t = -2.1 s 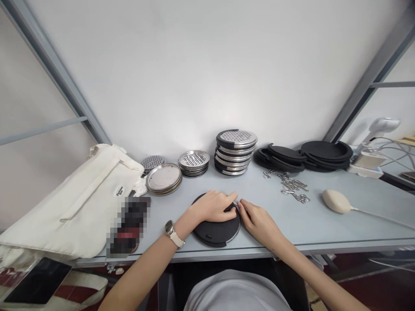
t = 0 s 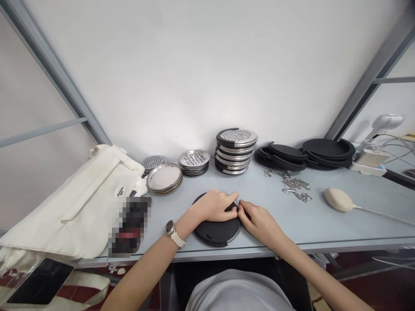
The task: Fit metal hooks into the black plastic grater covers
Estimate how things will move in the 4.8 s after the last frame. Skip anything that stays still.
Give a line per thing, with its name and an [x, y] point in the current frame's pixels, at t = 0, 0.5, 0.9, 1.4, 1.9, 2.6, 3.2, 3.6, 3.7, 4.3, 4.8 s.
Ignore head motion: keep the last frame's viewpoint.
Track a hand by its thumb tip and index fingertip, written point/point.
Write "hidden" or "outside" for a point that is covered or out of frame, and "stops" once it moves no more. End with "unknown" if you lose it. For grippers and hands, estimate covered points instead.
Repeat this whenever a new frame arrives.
small metal hook: [237, 203] [236, 203] [237, 203] [237, 203] [237, 203] [236, 202] [236, 204] [236, 195] [232, 196] [234, 199] [235, 202]
left hand: [236, 209]/[233, 203] [235, 209]/[232, 203] [235, 208]/[232, 204] [235, 208]/[232, 204] [235, 208]/[232, 204] [235, 208]/[233, 203] [233, 203]/[231, 199] [228, 199]/[224, 201] [229, 204]/[225, 202] [231, 206]/[227, 201] [232, 206]/[229, 202]
right hand: [239, 208]/[242, 217] [238, 207]/[242, 217] [239, 207]/[243, 217] [240, 206]/[242, 216] [240, 206]/[240, 214] [239, 207]/[240, 215] [239, 206]/[240, 215] [239, 197]/[242, 208] [235, 195]/[237, 205] [236, 202]/[236, 212] [237, 204]/[236, 211]

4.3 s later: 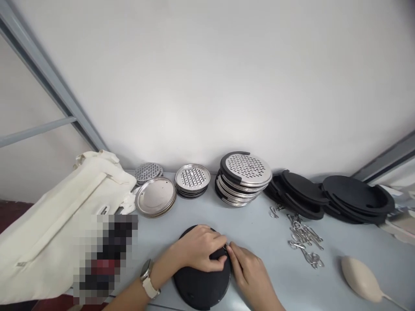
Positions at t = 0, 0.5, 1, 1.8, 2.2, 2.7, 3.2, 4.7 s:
right hand: [229, 252]/[226, 262] [229, 256]/[227, 261] [229, 256]/[227, 260] [230, 256]/[227, 259] [229, 257]/[227, 261] [230, 257]/[227, 262] [229, 256]/[227, 262] [229, 255]/[225, 254]

